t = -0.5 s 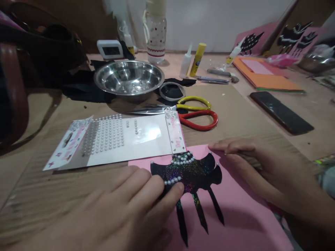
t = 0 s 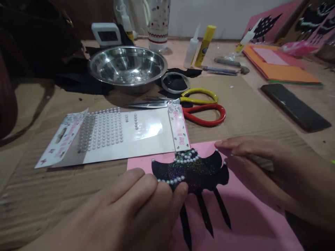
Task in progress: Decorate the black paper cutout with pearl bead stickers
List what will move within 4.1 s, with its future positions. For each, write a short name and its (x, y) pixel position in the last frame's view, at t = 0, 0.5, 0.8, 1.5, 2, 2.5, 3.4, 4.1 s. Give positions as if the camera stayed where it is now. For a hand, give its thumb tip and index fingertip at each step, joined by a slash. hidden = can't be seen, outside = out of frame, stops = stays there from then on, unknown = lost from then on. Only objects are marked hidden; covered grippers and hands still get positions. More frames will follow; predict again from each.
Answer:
right hand: (231, 160)/(225, 158) (197, 187)/(194, 190) (201, 180)/(191, 179) (195, 181)/(190, 185) (195, 186)/(186, 183) (201, 192)/(191, 193) (206, 155)/(195, 158) (164, 146)/(173, 155)

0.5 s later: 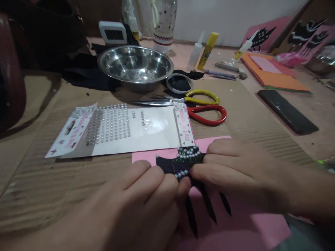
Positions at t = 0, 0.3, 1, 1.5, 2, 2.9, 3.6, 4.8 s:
right hand: (203, 179)/(199, 183) (205, 173)/(196, 172) (200, 175)/(195, 178) (199, 179)/(191, 177) (206, 184)/(197, 185) (212, 149)/(201, 152) (174, 139)/(181, 149) (157, 126)/(162, 132)

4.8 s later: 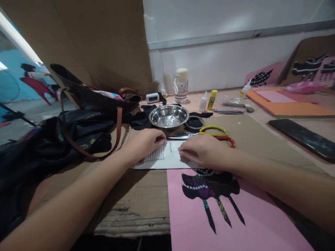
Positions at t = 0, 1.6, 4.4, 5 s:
red and yellow handled scissors: (200, 134) (201, 131) (207, 133) (204, 138)
left hand: (164, 140)/(164, 142) (162, 141)/(163, 143) (160, 136)/(159, 138) (184, 147)/(185, 148)
right hand: (181, 152)/(184, 157) (213, 133)/(197, 124) (208, 139)/(203, 128) (198, 138)/(196, 137)

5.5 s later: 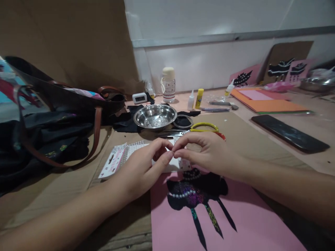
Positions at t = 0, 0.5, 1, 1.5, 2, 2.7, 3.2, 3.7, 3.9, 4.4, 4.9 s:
left hand: (173, 152)/(174, 152) (178, 178)/(180, 180) (183, 193)/(184, 198) (183, 194)/(182, 198) (182, 193)/(183, 197) (184, 195)/(186, 198) (186, 197)/(194, 200) (142, 143)/(147, 144) (142, 145)/(147, 144) (148, 147)/(147, 147) (146, 143)/(146, 144)
right hand: (174, 153)/(174, 154) (193, 142)/(190, 142) (205, 193)/(200, 196) (207, 193)/(200, 197) (206, 196)/(199, 199) (207, 195)/(199, 199) (205, 174)/(202, 180) (188, 163)/(185, 167) (168, 156)/(172, 161) (165, 151)/(164, 153) (166, 151)/(164, 153)

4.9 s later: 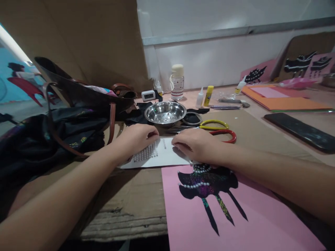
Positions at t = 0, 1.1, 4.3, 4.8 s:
red and yellow handled scissors: (205, 128) (202, 131) (199, 133) (199, 133)
right hand: (177, 145)/(174, 147) (213, 132)/(198, 126) (202, 139)/(200, 128) (202, 138)/(198, 127)

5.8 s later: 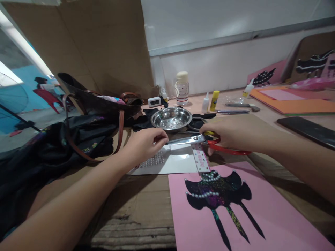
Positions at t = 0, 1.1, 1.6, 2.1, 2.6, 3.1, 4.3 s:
red and yellow handled scissors: hidden hidden (204, 136) (198, 133) (196, 135) (196, 137) (204, 142)
left hand: (165, 140)/(165, 143) (165, 140)/(165, 141) (164, 128)/(165, 131) (158, 117)/(159, 126) (162, 125)/(165, 131) (162, 126)/(167, 132) (160, 119)/(167, 131)

